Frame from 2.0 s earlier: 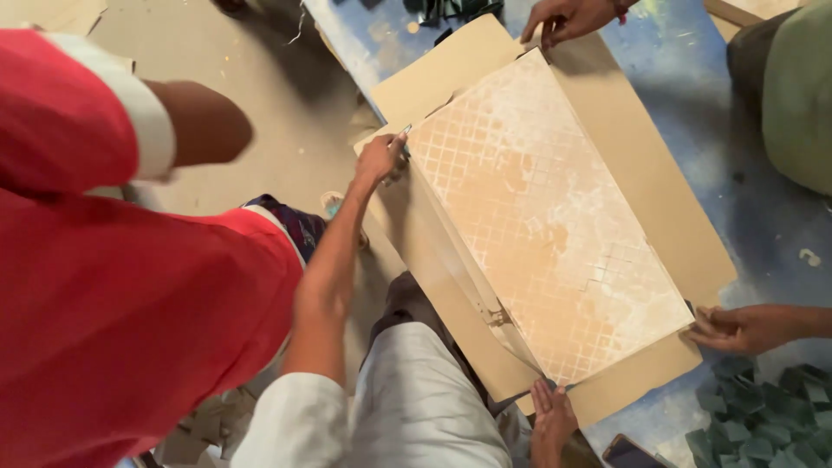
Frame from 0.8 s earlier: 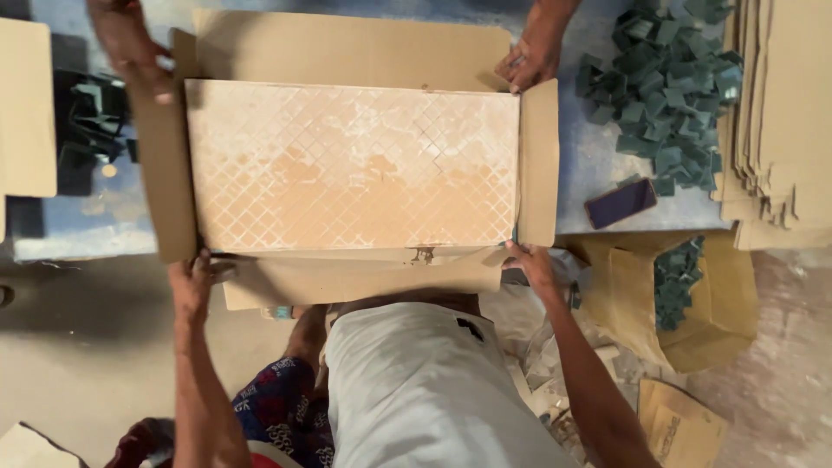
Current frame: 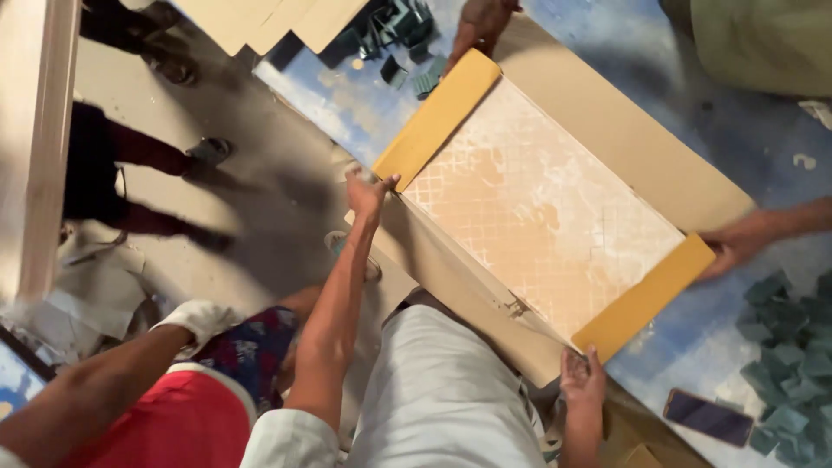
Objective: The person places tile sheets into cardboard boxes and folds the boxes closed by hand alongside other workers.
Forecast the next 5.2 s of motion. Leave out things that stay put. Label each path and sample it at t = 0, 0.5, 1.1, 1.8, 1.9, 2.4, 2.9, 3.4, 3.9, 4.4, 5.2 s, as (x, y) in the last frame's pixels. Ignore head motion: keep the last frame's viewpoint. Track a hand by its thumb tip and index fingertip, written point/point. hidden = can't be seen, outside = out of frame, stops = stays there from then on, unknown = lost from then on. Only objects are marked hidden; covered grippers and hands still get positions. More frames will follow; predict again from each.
cardboard box with yellow flaps: (539, 208) (532, 185) (515, 196) (543, 205) (551, 214) (608, 241) (519, 186) (702, 137) (702, 137) hidden hidden
cardboard box with yellow flaps: hidden hidden hidden hidden hidden hidden outside outside outside outside (485, 178)
left hand: (392, 171)/(360, 156) (394, 160)/(385, 173) (383, 161)/(371, 149) (428, 261)/(449, 216) (447, 265)/(481, 245) (470, 270)/(505, 249) (434, 260)/(446, 215) (610, 349)/(614, 312) (795, 394)/(783, 358) (695, 253)/(680, 255) (431, 250)/(437, 258)
right hand: (593, 348)/(588, 347) (595, 338)/(585, 339) (579, 349)/(568, 361) (580, 364)/(551, 344) (585, 373)/(550, 352) (588, 371)/(601, 363) (741, 434)/(748, 435) (789, 461)/outside outside (672, 421)/(677, 412) (540, 258)/(539, 226)

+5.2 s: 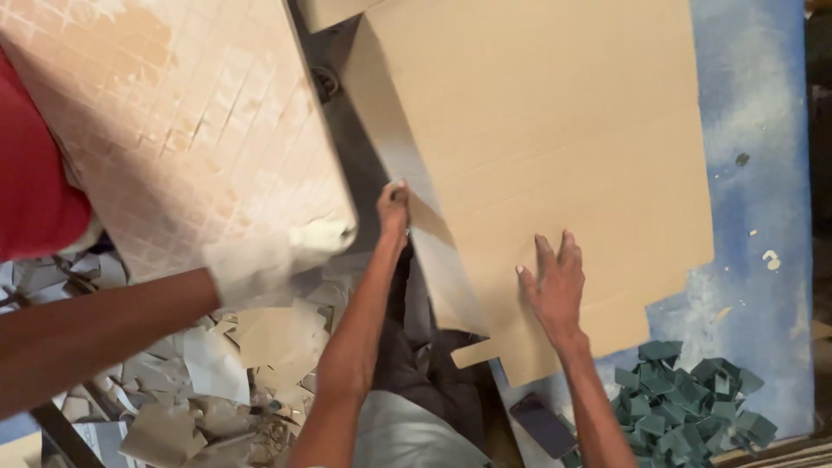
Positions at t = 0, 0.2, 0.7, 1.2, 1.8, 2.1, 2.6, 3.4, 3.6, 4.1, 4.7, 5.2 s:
cardboard box with yellow flaps: (533, 156) (545, 163) (582, 210) (540, 187) stops
green plastic corner protector: hidden hidden hidden hidden hidden hidden (567, 402) (550, 435) (516, 442) (514, 430) (444, 372) outside
green plastic corner protector: hidden hidden hidden hidden hidden hidden hidden hidden hidden (674, 406) (453, 392) (483, 351)
left hand: (400, 179)/(400, 190) (389, 182)/(386, 186) (346, 266)/(327, 244) (351, 360)/(341, 341) (469, 449)/(471, 424) (470, 458)/(476, 435) (484, 460)/(488, 436) (567, 446)/(574, 438) (525, 455)/(529, 446) (524, 455)/(524, 437) (439, 372)/(447, 365) outside
right hand: (520, 269)/(542, 235) (518, 272)/(539, 237) (475, 355)/(496, 321) (576, 443)/(589, 431) (569, 419)/(586, 413) (562, 417)/(588, 417) (570, 418)/(588, 410) (591, 456)/(593, 445) (654, 417)/(661, 409) (669, 411)/(682, 404) (458, 390)/(460, 403) (488, 352)/(476, 347)

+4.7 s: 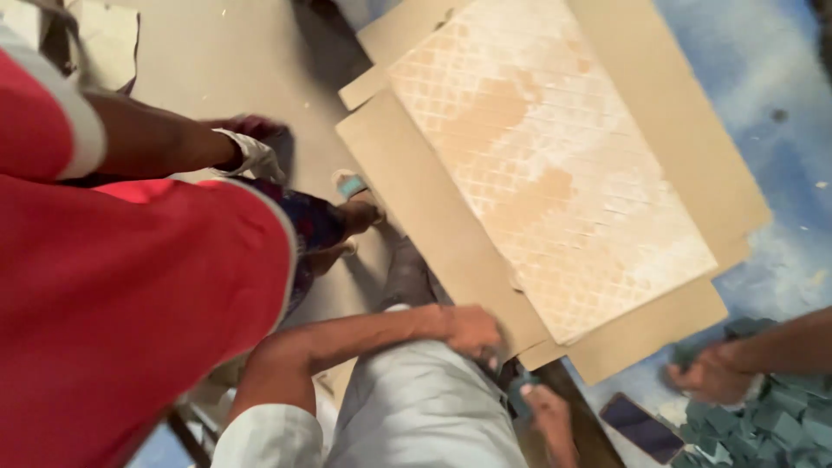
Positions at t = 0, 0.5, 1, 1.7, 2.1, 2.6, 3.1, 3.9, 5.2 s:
cardboard box with yellow flaps: (553, 169) (553, 169) (553, 169) (553, 169) (524, 167) (518, 161) (506, 160) (482, 138) (552, 290)
green plastic corner protector: (495, 364) (350, 62) (364, 64) (373, 98) (372, 95) (374, 103) hidden hidden hidden
green plastic corner protector: (523, 393) (533, 341) (507, 339) (524, 357) (537, 352) (540, 343) hidden hidden hidden
left hand: (485, 361)/(493, 355) (346, 63)/(339, 70) (371, 56)/(351, 67) (372, 86)/(372, 99) (366, 87)/(364, 94) (373, 90)/(372, 69) (391, 115)/(395, 67) (359, 90)/(356, 99) (381, 224)/(408, 212)
right hand: (526, 389)/(533, 404) (538, 340)/(526, 340) (516, 340)/(514, 336) (524, 359)/(527, 356) (539, 357)/(541, 355) (539, 345)/(556, 344) (521, 319)/(543, 309) (535, 321)/(515, 320) (512, 369)/(507, 340)

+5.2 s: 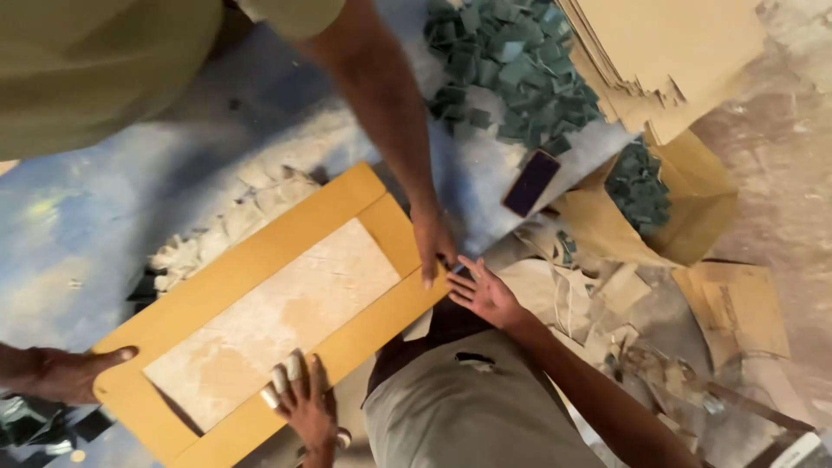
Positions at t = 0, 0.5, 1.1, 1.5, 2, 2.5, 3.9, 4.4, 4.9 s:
cardboard box with yellow flaps: (273, 322) (376, 192) outside outside hidden hidden hidden hidden hidden
cardboard box with yellow flaps: hidden (692, 23) (687, 6) outside (388, 136) (279, 353) (291, 305) (294, 319) (259, 295)
left hand: (327, 385)/(314, 358) (337, 336)/(299, 338) (481, 271)/(462, 254) (522, 132)/(486, 106) (354, 205)/(364, 199) (323, 403)/(329, 392) (338, 350)/(346, 357) (340, 338)/(350, 331) (387, 336)/(351, 362)
right hand: (484, 261)/(460, 260) (597, 141)/(612, 123) (605, 115)/(624, 83) (637, 98)/(633, 100) (525, 265)/(510, 246) (426, 341)/(404, 343) (405, 321)/(368, 299) (407, 334)/(378, 316) (530, 219)/(524, 213)

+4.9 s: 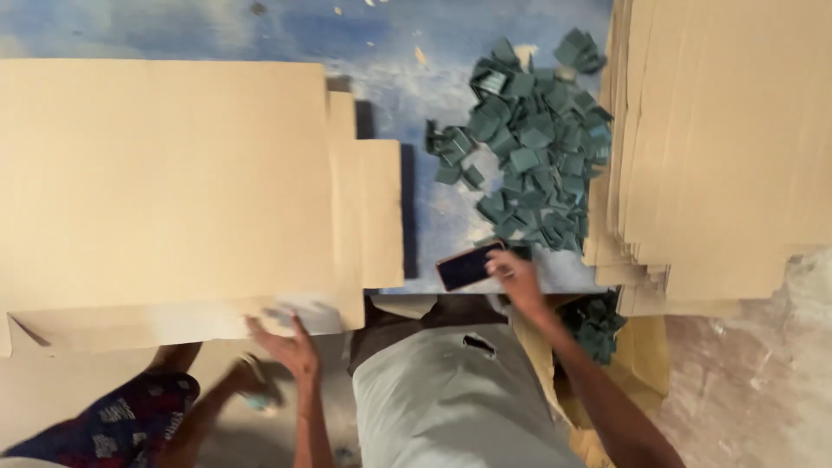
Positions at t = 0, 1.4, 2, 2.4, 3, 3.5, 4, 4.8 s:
cardboard box with yellow flaps: (175, 202) (267, 183) stops
green plastic corner protector: hidden (526, 263) (506, 310) (490, 321) (485, 314) (475, 299) (279, 296) (98, 285)
green plastic corner protector: hidden hidden hidden (555, 243) (543, 261) (516, 236) (449, 233) (434, 276)
left hand: (295, 310)/(245, 318) (526, 284)/(537, 246) (507, 311)/(501, 290) (488, 328)/(493, 308) (488, 317)/(484, 296) (481, 302)/(471, 289) (266, 299)/(273, 303) (91, 278)/(97, 289)
right hand: (492, 268)/(490, 260) (533, 260)/(534, 271) (557, 231)/(556, 209) (556, 216)/(550, 212) (550, 266)/(549, 256) (519, 235)/(513, 233) (448, 226)/(452, 230) (428, 276)/(432, 275)

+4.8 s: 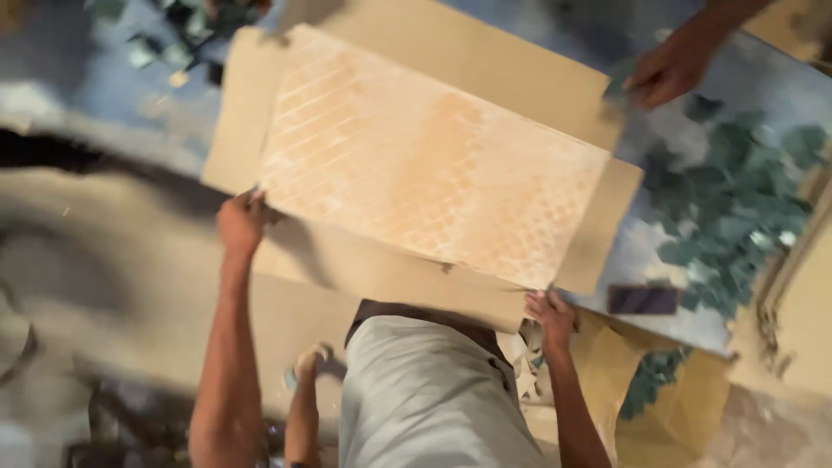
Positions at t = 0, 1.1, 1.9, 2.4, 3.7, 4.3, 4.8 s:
cardboard box with yellow flaps: (422, 162) (422, 162) (422, 162) (430, 149) (438, 137) (441, 131) (406, 160)
green plastic corner protector: (260, 199) (272, 170) (281, 189) (272, 208) (274, 185) (274, 185) hidden
green plastic corner protector: (543, 294) (545, 276) (564, 254) (557, 246) (562, 229) (558, 242) hidden
left hand: (262, 192)/(258, 202) (273, 168)/(279, 178) (280, 176)/(292, 194) (261, 203)/(270, 207) (265, 186)/(260, 170) (274, 194)/(271, 173) (287, 203)/(279, 189)
right hand: (544, 293)/(541, 292) (543, 277)/(546, 267) (563, 253)/(573, 240) (554, 253)/(563, 240) (551, 232)/(571, 204) (546, 240)/(573, 218) (529, 244)/(537, 227)

